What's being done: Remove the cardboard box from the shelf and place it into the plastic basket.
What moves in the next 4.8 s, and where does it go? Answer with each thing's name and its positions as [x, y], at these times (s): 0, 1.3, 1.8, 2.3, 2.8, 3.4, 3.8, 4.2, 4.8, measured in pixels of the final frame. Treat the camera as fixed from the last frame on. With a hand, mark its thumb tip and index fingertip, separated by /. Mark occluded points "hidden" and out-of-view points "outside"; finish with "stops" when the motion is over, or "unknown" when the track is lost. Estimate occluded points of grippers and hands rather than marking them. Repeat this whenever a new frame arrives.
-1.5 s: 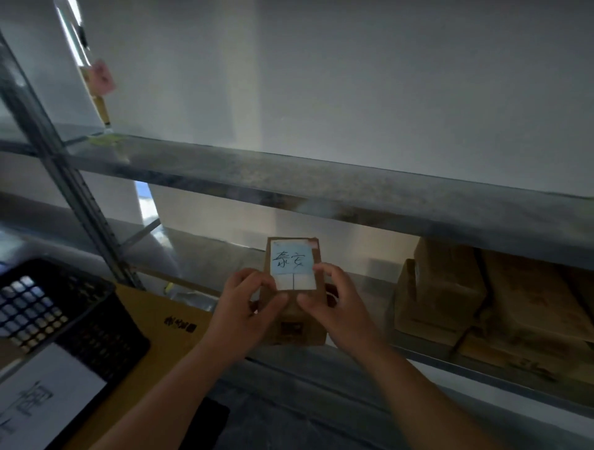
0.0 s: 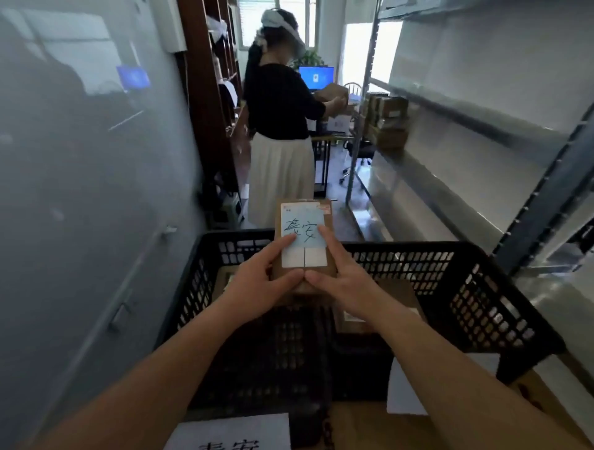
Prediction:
small cardboard box with blue note: [304, 251] [273, 279] [274, 287] [274, 287] hidden hidden hidden hidden hidden
left hand: [301, 271]/[295, 232] [273, 301]/[270, 277] [250, 290]/[246, 248] [258, 283]/[267, 224] [397, 336]/[416, 253] outside unknown
right hand: [303, 273]/[317, 224] [274, 294]/[284, 273] [252, 282]/[265, 240] [286, 282]/[307, 222] [451, 361]/[500, 283] outside unknown

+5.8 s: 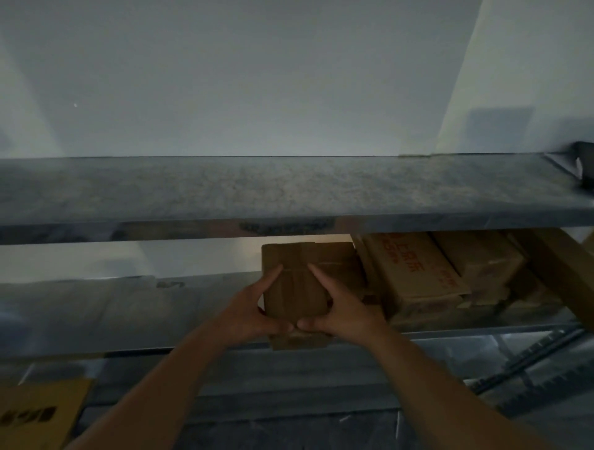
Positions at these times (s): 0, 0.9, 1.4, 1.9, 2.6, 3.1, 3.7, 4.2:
taped cardboard box with blue note: [295, 293] [233, 355] [224, 357] [198, 360] outside hidden hidden hidden
left hand: [294, 329]/[282, 263] [232, 356]/[195, 274] [212, 356]/[206, 300] [162, 342]/[174, 324] outside unknown
right hand: [292, 325]/[308, 262] [236, 330]/[258, 272] [222, 342]/[226, 297] [221, 304]/[217, 309] outside unknown

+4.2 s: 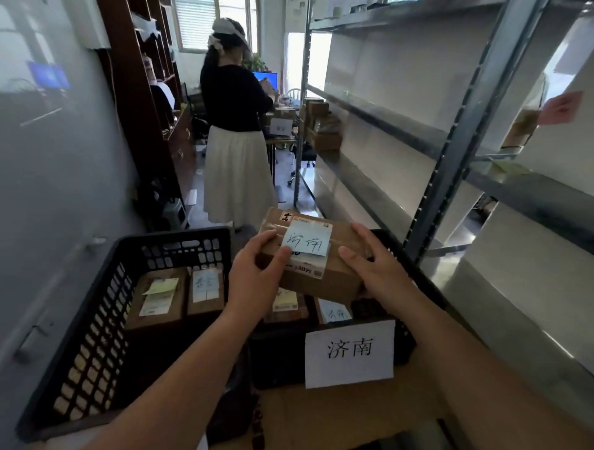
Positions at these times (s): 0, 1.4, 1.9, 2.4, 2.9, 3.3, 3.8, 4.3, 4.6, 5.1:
taped cardboard box with blue note: [311, 254] [309, 312] [334, 307] [305, 313] [317, 316] [316, 322] [311, 331] [309, 332] [303, 338] [314, 327]
left hand: [285, 245]/[278, 230] [281, 328]/[270, 294] [312, 328]/[300, 291] [286, 314]/[280, 288] [300, 329]/[291, 302] [297, 309]/[288, 303] [285, 310]/[283, 296] [285, 326]/[287, 309] [276, 331]/[276, 331] [299, 325]/[295, 275]
right hand: [341, 241]/[352, 215] [314, 318]/[306, 287] [341, 314]/[331, 290] [321, 323]/[309, 299] [332, 324]/[319, 302] [334, 327]/[316, 305] [332, 329]/[312, 309] [325, 339]/[306, 308] [320, 345]/[305, 311] [328, 315]/[314, 272]

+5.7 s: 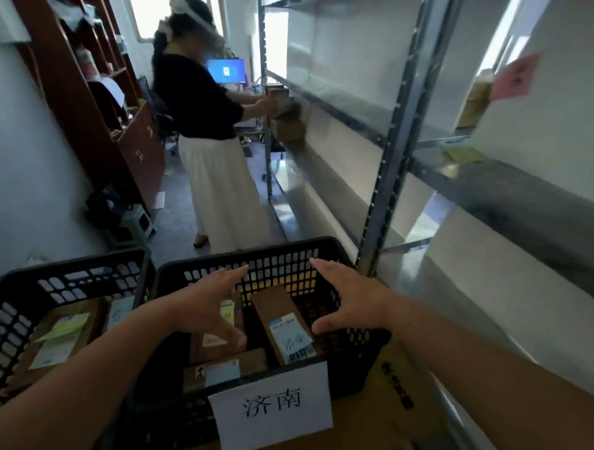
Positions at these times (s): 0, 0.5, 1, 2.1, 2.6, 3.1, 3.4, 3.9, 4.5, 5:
left hand: [247, 343]/[247, 262] [342, 398]/[370, 296] outside unknown
right hand: [312, 331]/[310, 256] [416, 422]/[448, 329] outside unknown

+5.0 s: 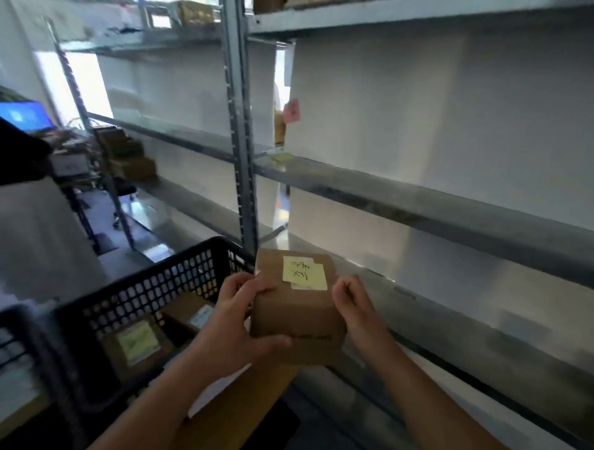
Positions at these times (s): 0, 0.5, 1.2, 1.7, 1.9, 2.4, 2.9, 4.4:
square cardboard box with yellow note: [297, 304] [170, 288] [67, 337] outside outside outside outside outside
left hand: [288, 346]/[275, 283] [129, 294]/[135, 278] [6, 346]/[2, 307] outside outside outside outside outside
right hand: [338, 280]/[333, 297] [219, 274]/[213, 251] [91, 250]/[98, 234] outside outside outside outside outside

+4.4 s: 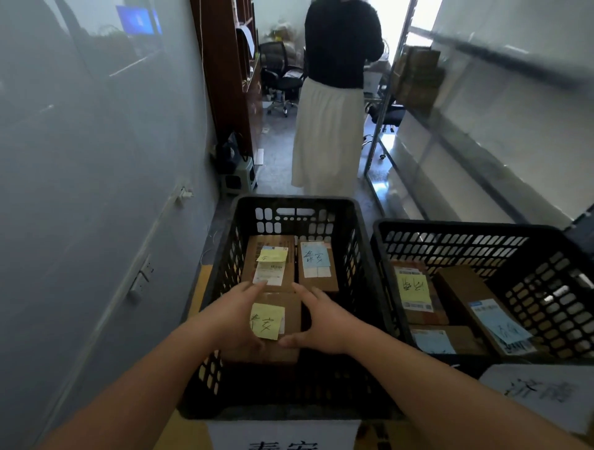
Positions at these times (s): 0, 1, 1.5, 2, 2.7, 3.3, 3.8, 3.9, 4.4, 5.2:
left hand: [267, 350]/[263, 274] outside unknown
right hand: [278, 343]/[295, 277] outside unknown

